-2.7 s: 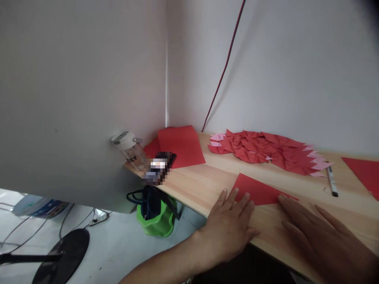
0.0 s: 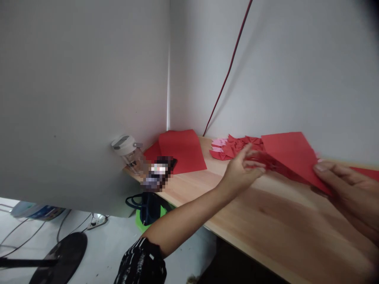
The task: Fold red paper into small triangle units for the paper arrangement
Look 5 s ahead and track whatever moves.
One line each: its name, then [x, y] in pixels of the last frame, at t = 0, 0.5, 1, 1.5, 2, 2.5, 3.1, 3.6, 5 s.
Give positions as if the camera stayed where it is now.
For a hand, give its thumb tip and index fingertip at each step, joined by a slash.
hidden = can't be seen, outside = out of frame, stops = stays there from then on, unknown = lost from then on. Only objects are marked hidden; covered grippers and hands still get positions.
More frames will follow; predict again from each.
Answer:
folded red paper sheet: [285, 181] [286, 161] [281, 154] [281, 151] [270, 150] [259, 154] [260, 155] [274, 166] [272, 185]
left hand: [273, 169]/[257, 143] [282, 167]/[277, 176] [278, 162]/[274, 172] [280, 163]/[278, 171] [280, 163]/[277, 170] [286, 167]/[282, 173] [290, 170]/[286, 172] [310, 188]/[304, 179] [289, 180]/[278, 179]

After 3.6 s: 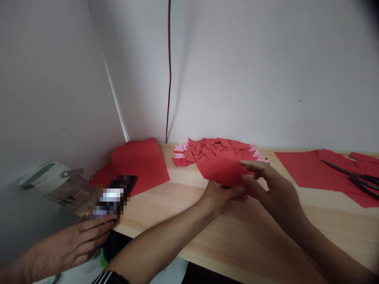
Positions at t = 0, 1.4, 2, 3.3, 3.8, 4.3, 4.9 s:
folded red paper sheet: [221, 170] [222, 191] [219, 176] [224, 175] stops
left hand: [248, 187]/[245, 178] [231, 186]/[226, 183] [224, 170]/[221, 170] [223, 165]/[219, 164] stops
right hand: [246, 176]/[243, 164] [242, 185]/[242, 190] [249, 174]/[250, 177] [260, 164]/[257, 169] [256, 166]/[255, 176] [258, 170]/[255, 166] [256, 170]/[255, 170]

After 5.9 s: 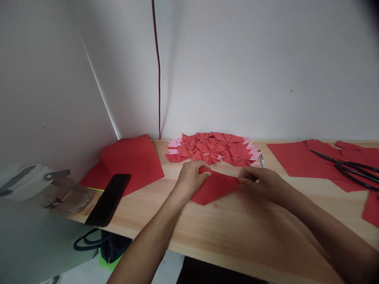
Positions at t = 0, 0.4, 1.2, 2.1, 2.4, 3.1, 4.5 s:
folded red paper sheet: [214, 186] [211, 191] [211, 183] [221, 189] stops
left hand: [209, 173]/[210, 170] [260, 228]/[243, 188] [248, 230]/[233, 190] [216, 196]/[221, 176] [217, 195]/[225, 189] stops
right hand: [242, 181]/[245, 185] [244, 185]/[244, 188] [242, 184]/[248, 190] [246, 184]/[253, 193] [247, 184]/[252, 194] [232, 225]/[221, 203] [248, 218]/[242, 195]

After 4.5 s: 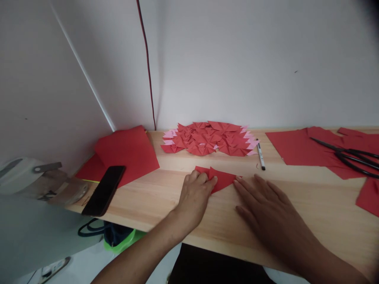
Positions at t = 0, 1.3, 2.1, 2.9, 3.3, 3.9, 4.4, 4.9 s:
folded red paper sheet: [217, 179] [210, 180] [209, 182] [210, 182] [210, 188] [213, 190] [213, 187] [211, 190]
left hand: [212, 187]/[217, 180] [224, 228]/[214, 196] [205, 223]/[205, 200] [203, 219]/[205, 201] [235, 223]/[227, 193] [220, 240]/[213, 199] stops
right hand: [241, 206]/[237, 185] [244, 206]/[236, 186] [235, 207]/[228, 186] [242, 208]/[237, 183] [245, 220]/[239, 197] [252, 229]/[242, 204] [205, 212]/[201, 188] [222, 223]/[217, 195]

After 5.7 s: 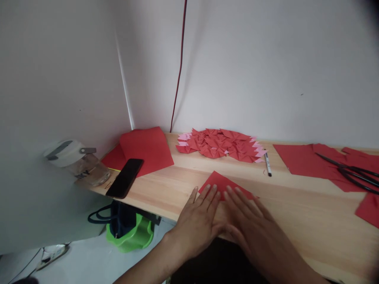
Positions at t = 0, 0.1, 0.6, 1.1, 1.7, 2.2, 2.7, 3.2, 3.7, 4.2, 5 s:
folded red paper sheet: [223, 186] [225, 186] [224, 197] [224, 218] [246, 149] [243, 154] [229, 148] [233, 151] [230, 154] [221, 148] [231, 153]
left hand: [227, 227]/[222, 195] [226, 226]/[222, 195] [228, 241]/[223, 206] [206, 218]/[219, 213] [227, 144]/[223, 132] [235, 157]/[239, 157] [219, 145]/[221, 149] [235, 161]/[233, 166] [236, 163]/[232, 168] [227, 154]/[223, 161] [235, 162]/[230, 166]
right hand: [231, 224]/[227, 199] [222, 228]/[220, 201] [262, 237]/[250, 215] [266, 217]/[250, 209] [253, 152]/[246, 152] [249, 155]/[246, 160] [238, 168]/[247, 179] [235, 170]/[235, 174] [235, 169]/[235, 175] [235, 172]/[240, 181] [232, 174]/[239, 182]

